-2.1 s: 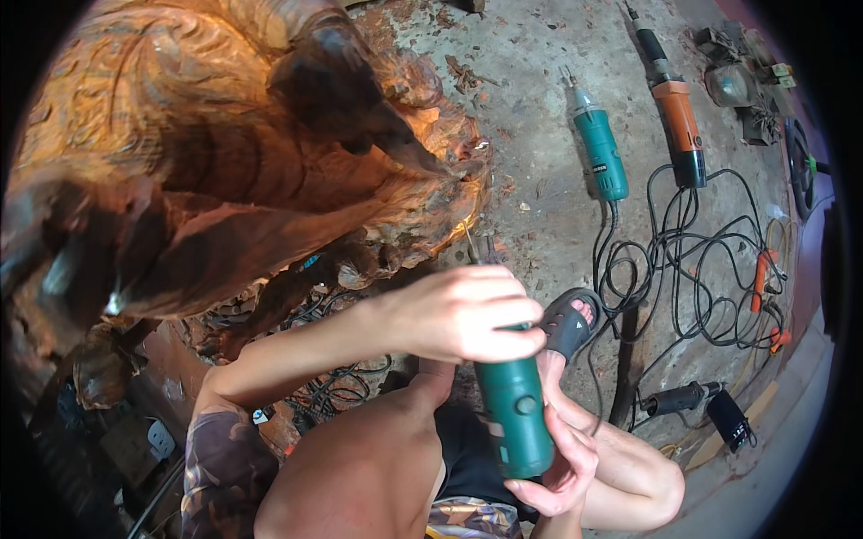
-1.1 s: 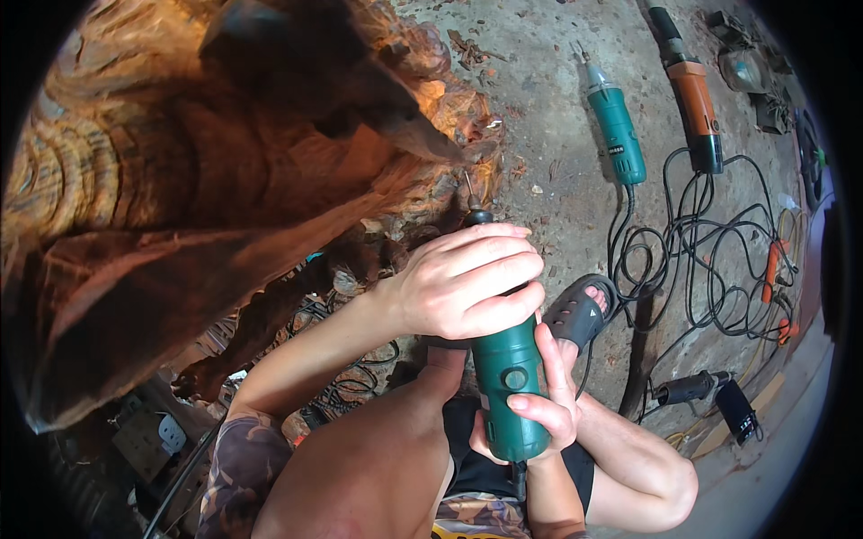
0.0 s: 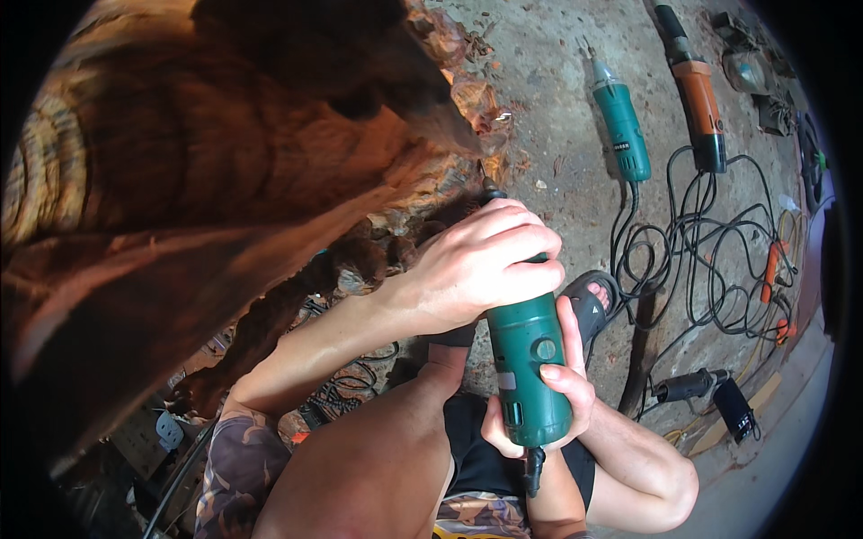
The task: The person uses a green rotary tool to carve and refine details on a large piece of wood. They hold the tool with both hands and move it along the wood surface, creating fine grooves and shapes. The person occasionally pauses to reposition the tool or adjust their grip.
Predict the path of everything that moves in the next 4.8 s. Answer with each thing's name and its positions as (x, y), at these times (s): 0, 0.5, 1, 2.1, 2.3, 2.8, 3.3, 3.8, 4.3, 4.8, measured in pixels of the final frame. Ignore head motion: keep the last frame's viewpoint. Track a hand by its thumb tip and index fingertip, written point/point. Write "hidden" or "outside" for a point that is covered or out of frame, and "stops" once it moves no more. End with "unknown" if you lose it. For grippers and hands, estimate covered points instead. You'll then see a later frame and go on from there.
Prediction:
right hand: (481, 396)/(547, 360) (471, 397)/(536, 372) (470, 401)/(535, 377) (491, 399)/(546, 360) (484, 393)/(541, 361) (477, 392)/(537, 365) (482, 390)/(540, 365) (477, 390)/(540, 366) (476, 400)/(538, 375) (484, 396)/(538, 364)

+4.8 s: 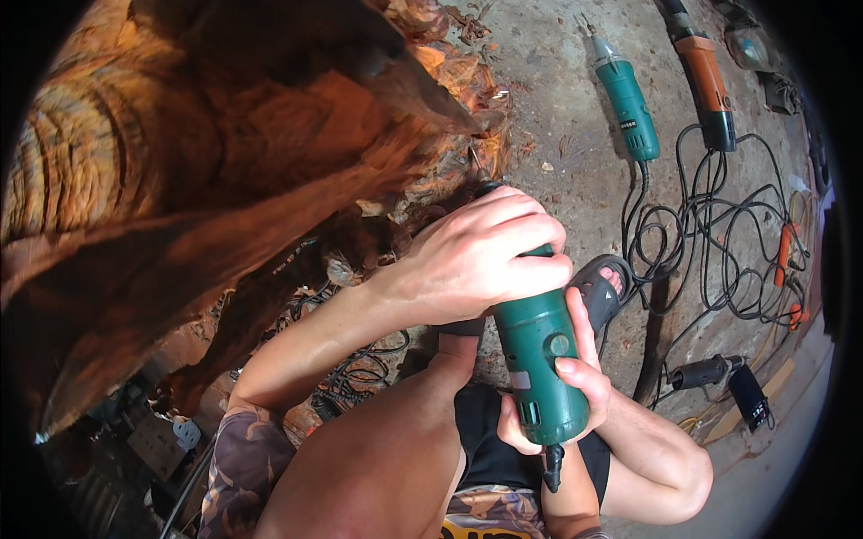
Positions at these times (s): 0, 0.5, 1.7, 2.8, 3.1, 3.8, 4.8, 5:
right hand: (493, 389)/(549, 354) (487, 390)/(549, 358) (483, 393)/(544, 363) (496, 389)/(577, 309) (510, 383)/(589, 301) (505, 396)/(576, 328) (502, 395)/(598, 332) (504, 397)/(598, 330)

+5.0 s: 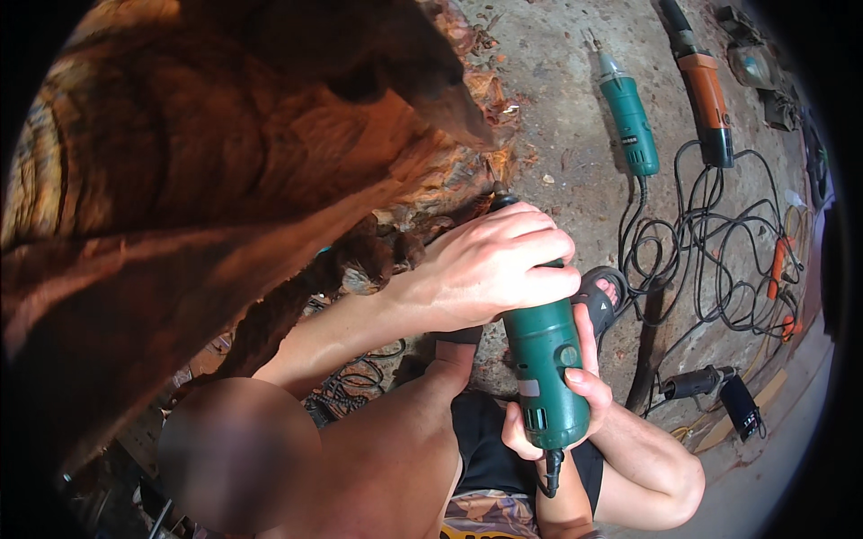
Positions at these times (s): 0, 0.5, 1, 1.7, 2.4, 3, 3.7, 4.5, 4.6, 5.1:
dark green rotary tool: (541, 333) (538, 344) (537, 340) (535, 340) (540, 341) (534, 350) (535, 348) (611, 385) (630, 394) (694, 315)
left hand: (538, 302)/(559, 281) (533, 313)/(556, 294) (534, 311)/(557, 292) (530, 314)/(554, 295) (537, 313)/(558, 293) (534, 320)/(558, 300) (533, 318)/(558, 299) (595, 350)/(622, 336) (602, 349)/(632, 335) (617, 356)/(665, 356)
right hand: (502, 403)/(597, 339) (493, 411)/(558, 380) (489, 411)/(575, 347) (488, 412)/(552, 382) (494, 411)/(556, 377) (490, 418)/(556, 386) (486, 419)/(554, 388) (602, 474)/(636, 415) (600, 466)/(642, 407) (633, 331)/(678, 283)

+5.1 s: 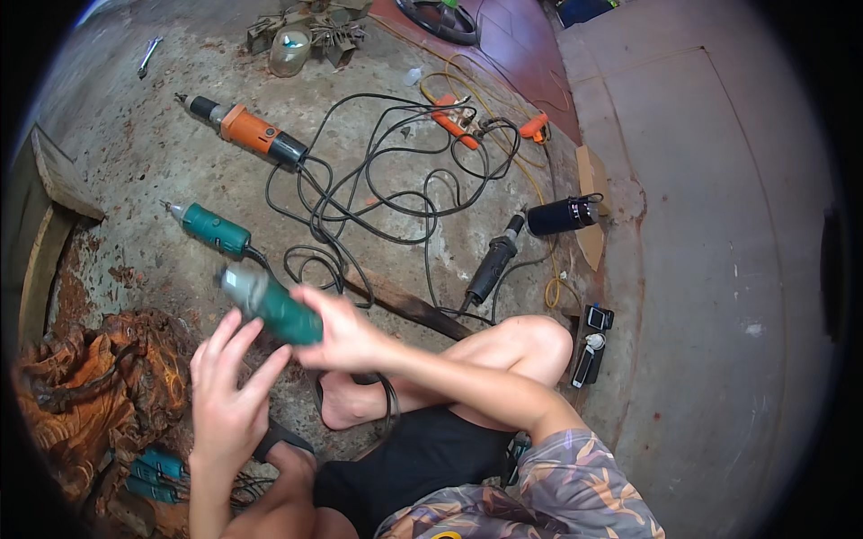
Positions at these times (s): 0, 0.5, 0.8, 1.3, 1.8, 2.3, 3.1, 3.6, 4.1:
dark green rotary tool: (276, 309) (242, 168) (242, 204) stops
teal green rotary tool with black label: (151, 490) (151, 490) (151, 490) (150, 494) hidden (208, 499) (276, 411) (243, 407) (245, 406)
left hand: (263, 383)/(278, 353) (221, 493)/(222, 485) (152, 475)/(144, 476) (132, 498)/(134, 482) unknown
right hand: (296, 348)/(289, 291) (259, 190)/(273, 168) (282, 189)/(278, 170) (346, 345)/(325, 314) outside (283, 532)/(185, 448) (343, 487)/(288, 390) (265, 449)/(244, 388) (261, 446)/(251, 387)

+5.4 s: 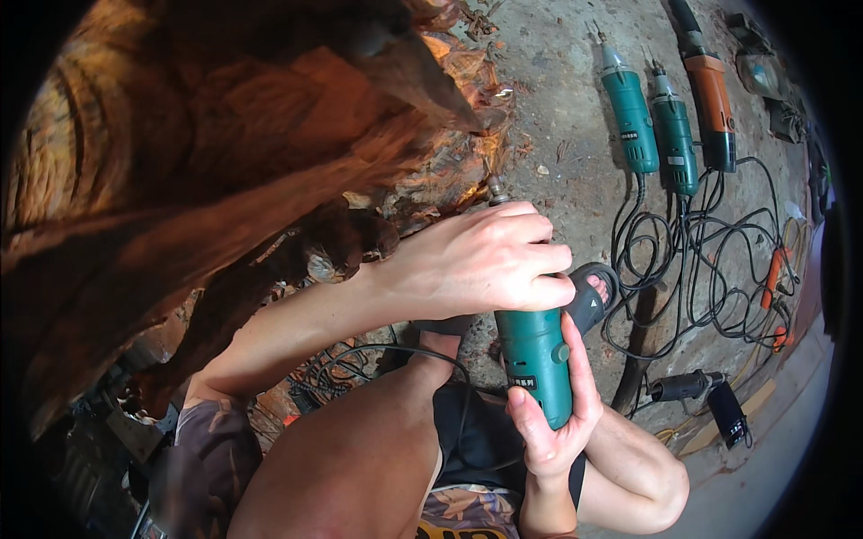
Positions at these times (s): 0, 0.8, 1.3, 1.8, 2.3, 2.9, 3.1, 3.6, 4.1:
right hand: (508, 393)/(560, 319) (522, 385)/(564, 309) (528, 384)/(567, 305) (525, 389)/(564, 311) (512, 399)/(558, 323) (509, 399)/(554, 328) (509, 399)/(553, 327) (508, 399)/(554, 326) (516, 388)/(569, 314)

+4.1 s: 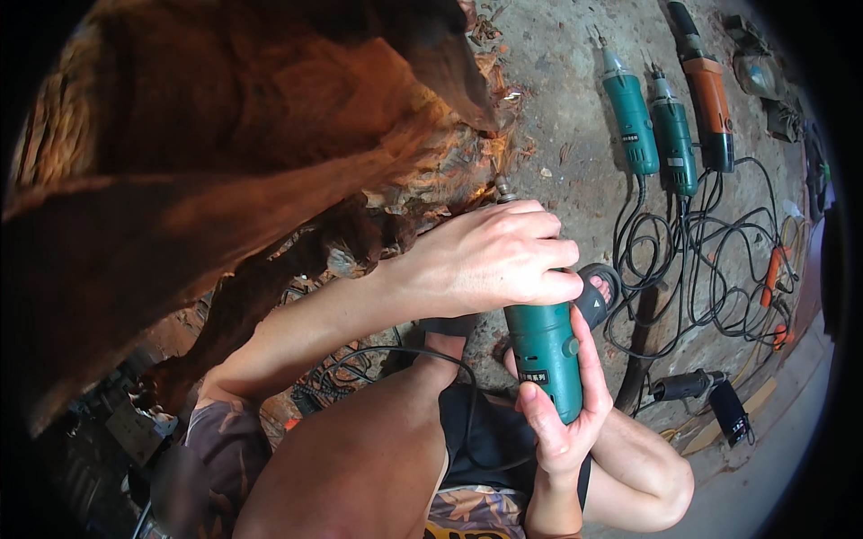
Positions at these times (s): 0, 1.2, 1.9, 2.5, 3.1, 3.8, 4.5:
teal green rotary tool with black label: (538, 322) (534, 331) (534, 326) (539, 325) (539, 330) (548, 329) (591, 331)
left hand: (530, 297)/(553, 282) (525, 304)/(549, 291) (523, 302)/(546, 289) (528, 300)/(553, 287) (525, 305)/(553, 289) (535, 306)/(562, 291) (576, 300)/(601, 285)
right hand: (524, 387)/(574, 313) (516, 395)/(561, 326) (523, 396)/(561, 321) (523, 391)/(569, 317) (529, 396)/(570, 319) (539, 397)/(581, 319) (584, 407)/(624, 316)

